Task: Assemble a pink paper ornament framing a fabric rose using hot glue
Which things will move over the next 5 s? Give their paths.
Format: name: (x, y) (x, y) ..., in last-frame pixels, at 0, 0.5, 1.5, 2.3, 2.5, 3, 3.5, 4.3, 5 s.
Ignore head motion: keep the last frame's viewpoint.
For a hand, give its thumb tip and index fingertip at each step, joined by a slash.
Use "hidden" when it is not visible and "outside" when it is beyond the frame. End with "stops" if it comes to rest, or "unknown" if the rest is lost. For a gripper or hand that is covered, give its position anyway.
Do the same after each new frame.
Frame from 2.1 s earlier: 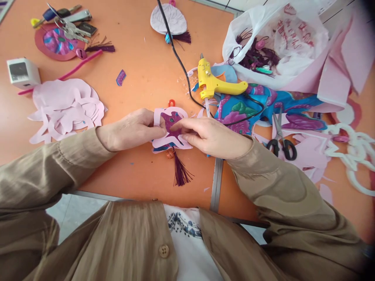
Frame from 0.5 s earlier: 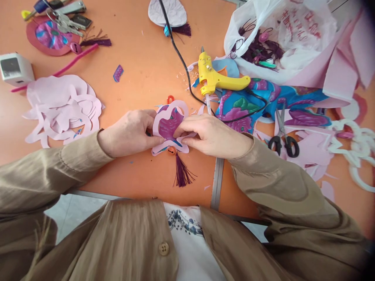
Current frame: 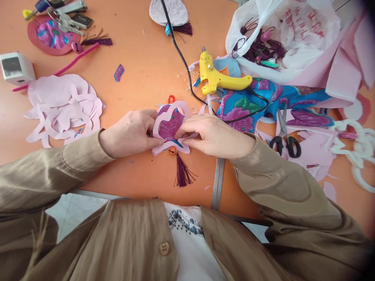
left hand: (166, 142)/(159, 142) (166, 141)/(157, 144) (168, 142)/(153, 148) (166, 141)/(154, 147) (166, 142)/(153, 147) (167, 142)/(153, 147) (168, 142)/(154, 147) (167, 142)/(156, 147) (163, 143)/(158, 145)

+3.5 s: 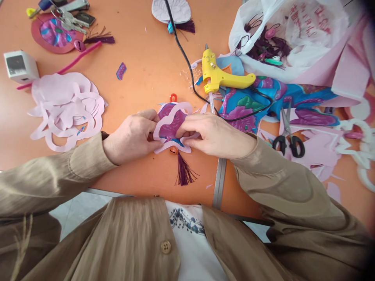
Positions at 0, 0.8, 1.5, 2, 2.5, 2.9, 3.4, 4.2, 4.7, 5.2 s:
right hand: (185, 139)/(180, 141) (184, 137)/(179, 139) (185, 136)/(180, 139) (185, 134)/(184, 143) (179, 143)/(183, 146) (182, 141)/(183, 145) (189, 136)/(184, 140) (187, 134)/(186, 139) (187, 142)/(187, 142) (189, 137)/(191, 141)

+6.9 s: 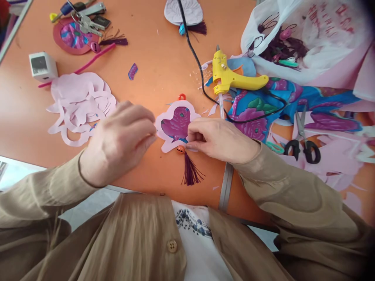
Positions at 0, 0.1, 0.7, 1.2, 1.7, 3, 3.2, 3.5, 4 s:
left hand: (154, 132)/(153, 136) (159, 150)/(173, 150) (164, 162)/(178, 147) (159, 168)/(174, 145) (158, 164)/(171, 145) (170, 156)/(182, 140) (170, 159)/(184, 141) (172, 159)/(183, 140) (173, 159)/(182, 140)
right hand: (189, 143)/(192, 143) (189, 143)/(193, 143) (190, 142)/(193, 143) (190, 142)/(194, 142) (189, 142)/(194, 143) (190, 143)/(194, 142) (190, 135)/(197, 141) (196, 140)/(194, 142) (201, 131)/(198, 136)

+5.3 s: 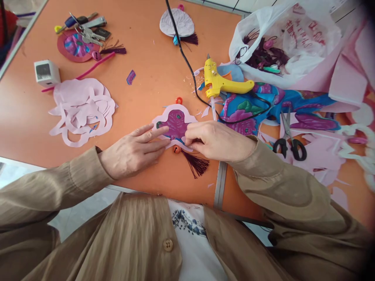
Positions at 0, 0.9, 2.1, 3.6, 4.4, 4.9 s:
pink paper frame cutout: (175, 126) (175, 127) (180, 118) (176, 127) stops
left hand: (157, 156)/(167, 152) (161, 129)/(162, 133) (169, 130)/(164, 135) (160, 137)/(157, 146) (163, 147)/(158, 143) (169, 149)/(167, 140)
right hand: (191, 142)/(190, 148) (211, 125)/(206, 128) (194, 135)/(192, 140) (188, 148)/(188, 150) (184, 147)/(188, 152) (188, 143)/(184, 147)

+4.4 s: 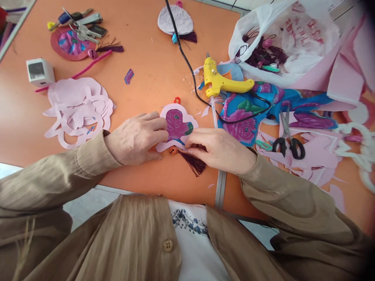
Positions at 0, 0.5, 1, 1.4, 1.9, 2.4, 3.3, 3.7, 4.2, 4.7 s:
yellow hot glue gun: (217, 81) (217, 81) (217, 81) (217, 81) (217, 81) (217, 80) (324, 7) (348, 4) outside outside
blue floral fabric sheet: (260, 107) (260, 107) (260, 107) (260, 107) (260, 107) (260, 107) (246, 105) (245, 105) (247, 104) (239, 109)
left hand: (163, 148)/(158, 144) (169, 150)/(167, 141) (169, 145)/(160, 145) (168, 139)/(160, 143) (166, 140)/(158, 146) (166, 136)/(159, 144) (167, 134)/(158, 143) (166, 134)/(160, 143) (222, 63)/(213, 23) (210, 26)/(211, 30)
right hand: (184, 147)/(188, 152) (188, 144)/(184, 147) (188, 146)/(184, 149) (185, 148)/(186, 150) (193, 141)/(189, 147) (238, 95)/(228, 86) (294, 53)/(288, 39) (316, 49)/(320, 38) (304, 36)/(301, 22) (345, 23)/(342, 6)

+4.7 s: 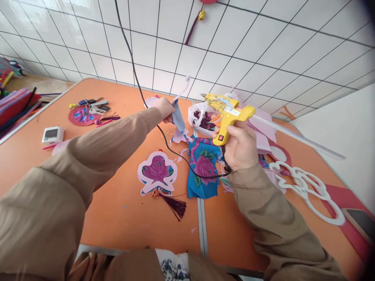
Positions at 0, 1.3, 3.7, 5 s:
yellow hot glue gun: (227, 112) (226, 113) (251, 114) hidden
blue floral fabric sheet: (203, 158) (202, 160) hidden (219, 149)
left hand: (175, 112)/(176, 115) (177, 130)/(172, 136) unknown
right hand: (225, 127)/(222, 120) (219, 131)/(218, 127) (244, 133)/(245, 119) unknown

